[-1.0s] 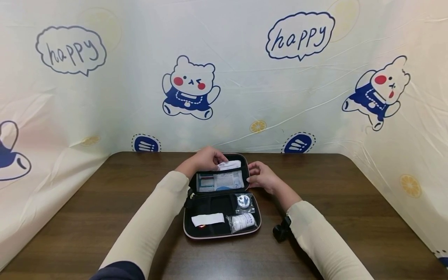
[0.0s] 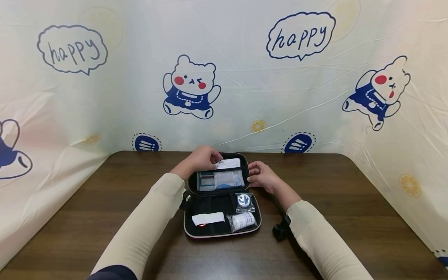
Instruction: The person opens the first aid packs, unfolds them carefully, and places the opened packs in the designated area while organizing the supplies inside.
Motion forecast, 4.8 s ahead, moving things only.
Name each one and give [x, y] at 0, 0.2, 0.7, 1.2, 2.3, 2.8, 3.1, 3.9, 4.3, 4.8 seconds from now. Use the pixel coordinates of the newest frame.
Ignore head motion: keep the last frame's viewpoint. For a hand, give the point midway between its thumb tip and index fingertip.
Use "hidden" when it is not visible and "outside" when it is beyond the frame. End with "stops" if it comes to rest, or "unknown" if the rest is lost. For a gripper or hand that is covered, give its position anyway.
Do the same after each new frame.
white wrapped adhesive bandage strip: [208, 219] [208, 219] [208, 219] [208, 219] [208, 219] [209, 219] [209, 220] [207, 205] [203, 194] [198, 178]
left hand: [213, 164] [211, 164] [207, 166] [202, 168] [193, 201] [194, 217] [196, 221] [191, 206] [189, 193] [183, 177]

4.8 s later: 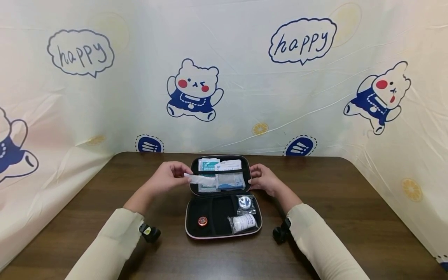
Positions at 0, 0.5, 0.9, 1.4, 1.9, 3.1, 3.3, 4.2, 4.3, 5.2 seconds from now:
white wrapped adhesive bandage strip: [200, 180] [200, 169] [202, 166] [201, 159] [203, 160] [209, 170] [210, 173] [212, 178] stops
left hand: [185, 178] [186, 165] [188, 160] [189, 154] [192, 152] [202, 163] [203, 166] [202, 166] [200, 164] [186, 171]

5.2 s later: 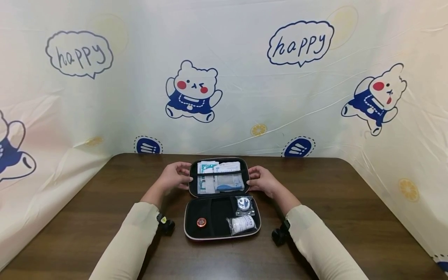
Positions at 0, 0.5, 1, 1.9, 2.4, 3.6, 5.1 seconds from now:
white gauze roll in clear wrapper: [241, 224] [241, 224] [241, 224] [241, 224] [241, 224] [242, 212] [230, 202]
left hand: [185, 172] [185, 176] [183, 181] [182, 199] [185, 205] [193, 199] [194, 204]
right hand: [241, 178] [242, 180] [244, 182] [246, 187] [242, 206] [235, 215] [224, 203]

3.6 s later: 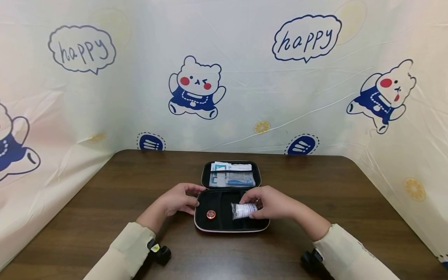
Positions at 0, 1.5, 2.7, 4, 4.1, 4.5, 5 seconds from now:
white gauze roll in clear wrapper: [245, 210] [234, 200] [229, 203] [225, 204] stops
right hand: [239, 212] [227, 200] [223, 204] [219, 207] [218, 207] [224, 207] [225, 205]

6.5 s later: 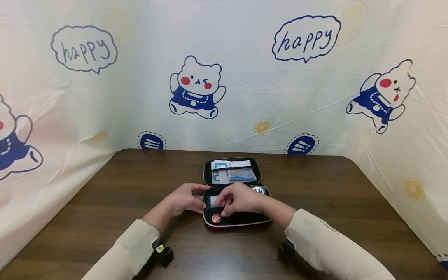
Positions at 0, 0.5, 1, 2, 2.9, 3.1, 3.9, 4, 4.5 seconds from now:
small round red tin: [216, 218] [216, 218] [220, 215] [239, 203] [236, 175] [233, 170] [248, 158] [249, 160] [251, 165]
right hand: [213, 212] [214, 218] [214, 218] [233, 206] [230, 177] [228, 172] [242, 158] [243, 159] [246, 165]

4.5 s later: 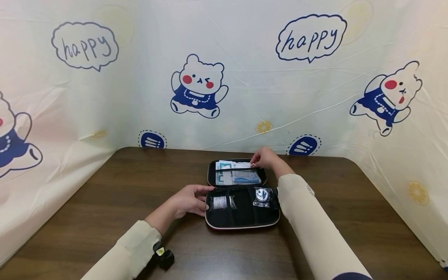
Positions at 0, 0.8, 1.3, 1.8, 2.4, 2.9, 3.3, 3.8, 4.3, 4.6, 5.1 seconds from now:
small round red tin: [253, 166] [259, 174] stops
blue and white tape roll in clear wrapper: [262, 195] [262, 195] [262, 195] [262, 195] [262, 195] [262, 195] [263, 200] [264, 201] [269, 202] [268, 199] [254, 207]
right hand: [247, 166] [248, 167] [254, 165] [256, 168] [258, 178] [257, 193] [257, 197] [255, 198] [263, 196] [264, 195] [252, 203]

